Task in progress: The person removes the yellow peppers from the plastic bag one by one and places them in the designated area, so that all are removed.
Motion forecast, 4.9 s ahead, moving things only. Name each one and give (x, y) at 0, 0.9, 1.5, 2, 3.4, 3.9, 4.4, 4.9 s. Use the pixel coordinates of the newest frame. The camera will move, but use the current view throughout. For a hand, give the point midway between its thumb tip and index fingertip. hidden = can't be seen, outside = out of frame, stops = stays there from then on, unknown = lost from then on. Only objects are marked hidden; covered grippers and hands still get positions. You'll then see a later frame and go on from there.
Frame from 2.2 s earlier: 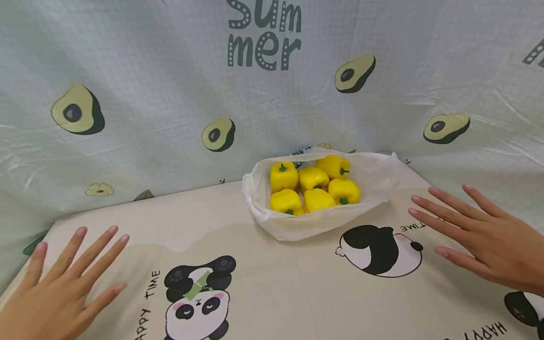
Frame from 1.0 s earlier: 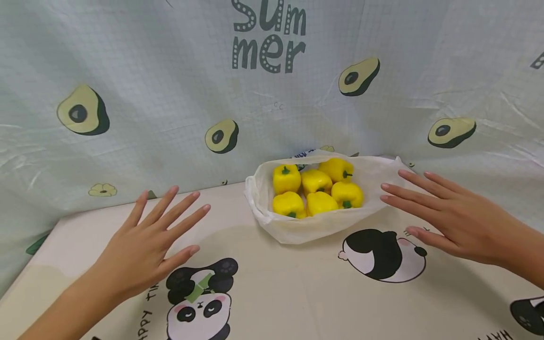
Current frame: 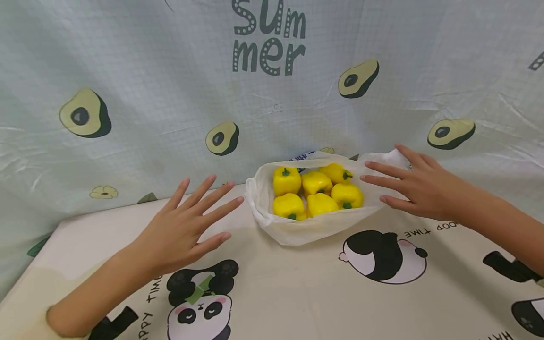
left hand: (232, 218) (263, 191) (293, 185) (296, 186) (295, 177) (296, 203) (294, 200) (301, 202)
right hand: (370, 190) (367, 184) (362, 190) (374, 178) (362, 170) (357, 170) stops

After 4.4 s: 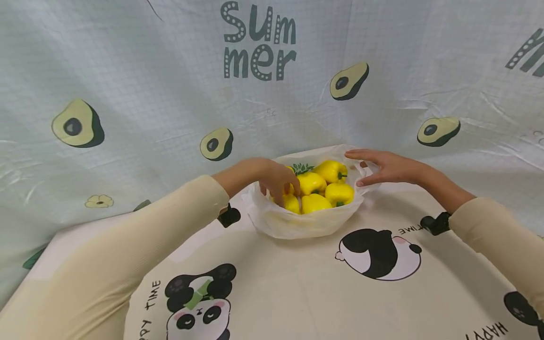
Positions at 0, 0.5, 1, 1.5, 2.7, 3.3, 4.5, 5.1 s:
yellow bell pepper: (291, 204) (286, 207) (293, 210) (292, 194) (297, 159) (290, 163) (302, 185) (284, 179)
left hand: (289, 202) (296, 203) (289, 212) (293, 199) (296, 162) (286, 166) (283, 177) (266, 179)
right hand: (348, 170) (348, 172) (349, 172) (350, 171) (363, 177) (364, 182) stops

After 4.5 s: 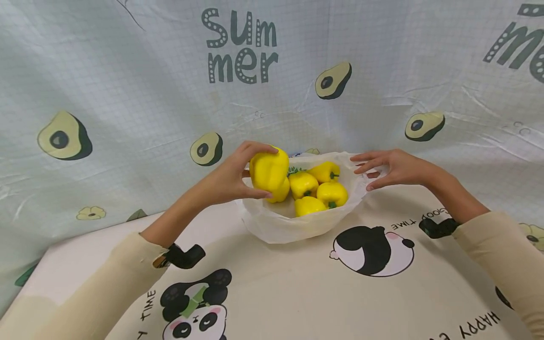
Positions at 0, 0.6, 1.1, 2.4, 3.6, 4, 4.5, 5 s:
yellow bell pepper: (269, 170) (252, 173) (233, 183) (206, 204) (189, 217) (178, 224) (167, 231) (161, 236)
left hand: (270, 175) (253, 178) (233, 189) (206, 209) (187, 222) (176, 229) (166, 235) (158, 240)

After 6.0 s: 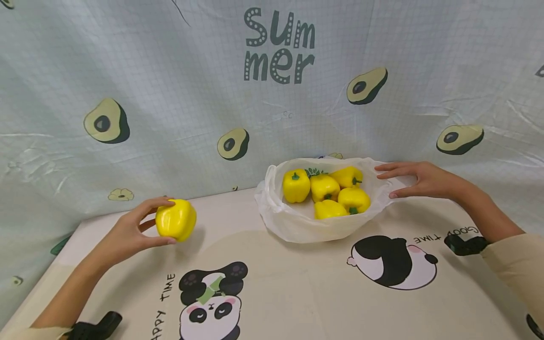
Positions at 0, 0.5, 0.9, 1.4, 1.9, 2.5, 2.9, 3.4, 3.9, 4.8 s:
yellow bell pepper: (176, 220) (172, 219) (170, 216) (169, 213) (168, 211) (166, 210) (166, 210) (169, 212) (169, 215) (170, 218)
left hand: (172, 223) (168, 220) (165, 218) (164, 214) (161, 212) (160, 212) (161, 210) (165, 212) (165, 214) (166, 218)

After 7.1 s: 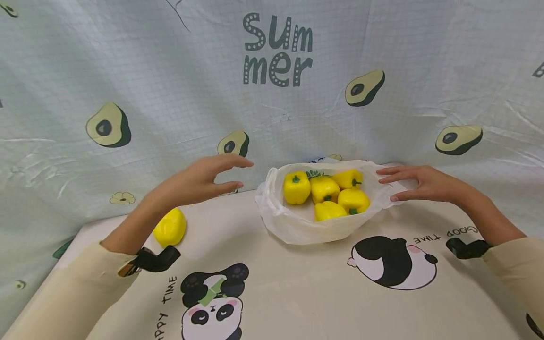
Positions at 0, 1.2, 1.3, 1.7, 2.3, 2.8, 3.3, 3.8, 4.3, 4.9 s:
yellow bell pepper: (330, 211) (330, 211) (330, 211) (330, 211) (329, 213) (324, 213) (322, 217) (321, 212) (324, 204) (329, 187)
left hand: (243, 178) (321, 199) (323, 199) (330, 200) (334, 209) (330, 210) (329, 215) (331, 218) (333, 201) (338, 183)

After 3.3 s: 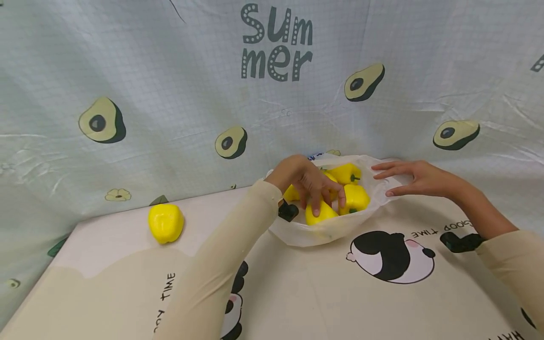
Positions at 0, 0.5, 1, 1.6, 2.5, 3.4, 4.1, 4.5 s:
yellow bell pepper: (320, 213) (320, 209) (323, 201) (328, 184) (320, 189) (296, 206) (273, 209) (260, 211)
left hand: (328, 213) (330, 216) (332, 198) (337, 181) (320, 192) (296, 211) (271, 211) (258, 213)

